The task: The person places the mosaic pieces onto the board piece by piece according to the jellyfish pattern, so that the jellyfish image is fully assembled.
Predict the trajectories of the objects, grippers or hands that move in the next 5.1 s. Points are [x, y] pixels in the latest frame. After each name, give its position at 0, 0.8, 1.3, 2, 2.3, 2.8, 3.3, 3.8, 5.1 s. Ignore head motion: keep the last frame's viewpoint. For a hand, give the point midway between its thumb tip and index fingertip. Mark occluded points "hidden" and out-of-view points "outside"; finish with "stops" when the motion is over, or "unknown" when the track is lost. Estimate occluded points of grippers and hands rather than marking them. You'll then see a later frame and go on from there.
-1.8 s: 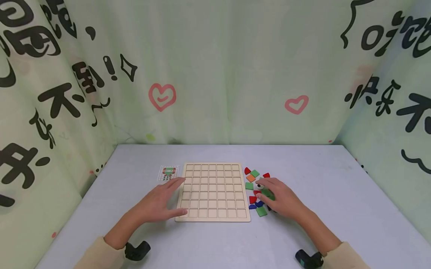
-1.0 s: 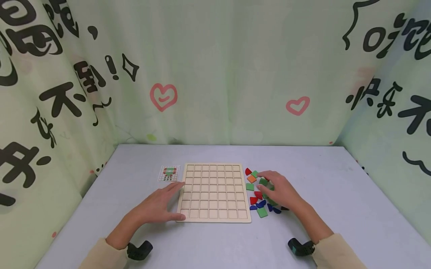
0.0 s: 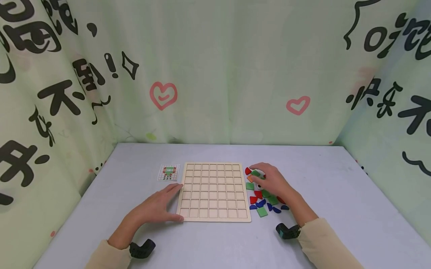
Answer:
red quarter-circle tile: [248, 171] [248, 171] [248, 171] [247, 171] [247, 171] [247, 171] [246, 171] [238, 171] [216, 173]
right hand: [255, 172] [253, 168] [252, 168] [252, 169] [253, 169] [252, 169] [252, 169] [244, 170] [224, 172]

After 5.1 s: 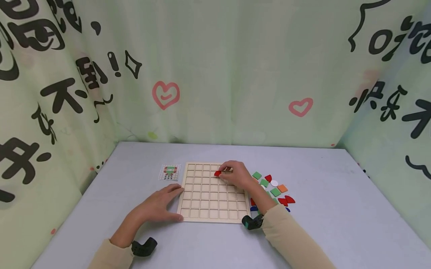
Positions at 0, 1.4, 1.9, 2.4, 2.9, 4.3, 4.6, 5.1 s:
red quarter-circle tile: [218, 173] [201, 176] [199, 174] stops
right hand: [225, 173] [210, 175] [207, 174] [206, 173] [206, 174] [220, 172] [224, 171] [232, 171]

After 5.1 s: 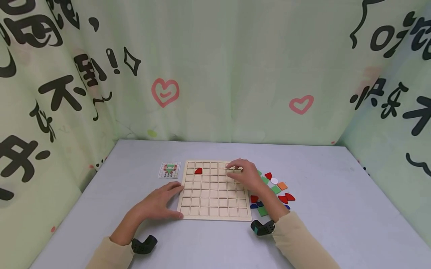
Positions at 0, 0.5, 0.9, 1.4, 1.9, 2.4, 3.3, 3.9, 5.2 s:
green square tile: [259, 173] [259, 173] [259, 173] [259, 173] [257, 173] [256, 172] [233, 171] [222, 172] [206, 172]
right hand: [232, 169] [245, 171] [256, 170] [262, 172] [262, 172] [261, 171] [241, 171] [230, 171] [214, 171]

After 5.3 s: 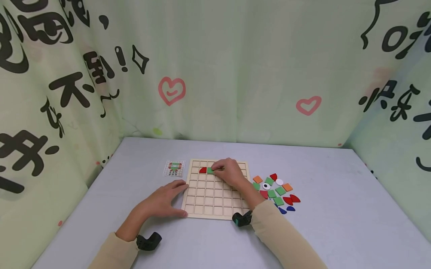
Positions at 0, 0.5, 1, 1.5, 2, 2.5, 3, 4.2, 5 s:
right hand: [218, 170] [218, 171] [219, 172] [226, 173] [234, 173] [243, 175] [254, 178] [262, 184] [257, 180]

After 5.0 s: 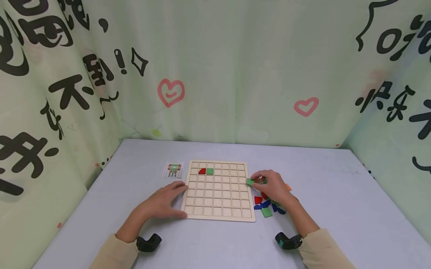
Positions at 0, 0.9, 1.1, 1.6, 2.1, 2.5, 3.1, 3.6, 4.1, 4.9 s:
green square tile: [250, 182] [235, 177] [233, 177] [229, 177] [226, 176] [223, 175] [219, 173] stops
right hand: [256, 181] [242, 176] [239, 176] [236, 176] [233, 175] [230, 175] [226, 173] [225, 172] [226, 174] [241, 177]

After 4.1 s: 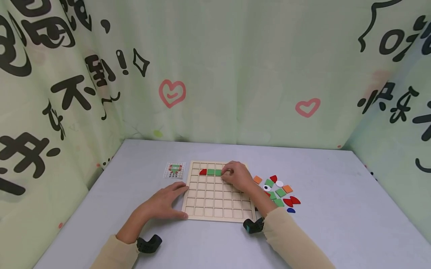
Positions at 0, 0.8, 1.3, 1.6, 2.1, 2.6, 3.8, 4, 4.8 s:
green square tile: [269, 183] [269, 183] [269, 183] [269, 183] [269, 183] [269, 184] [259, 181] [256, 181] [244, 178]
right hand: [227, 175] [242, 178] [257, 180] [263, 181] [276, 183] [273, 182] [265, 181] [261, 181] [250, 179]

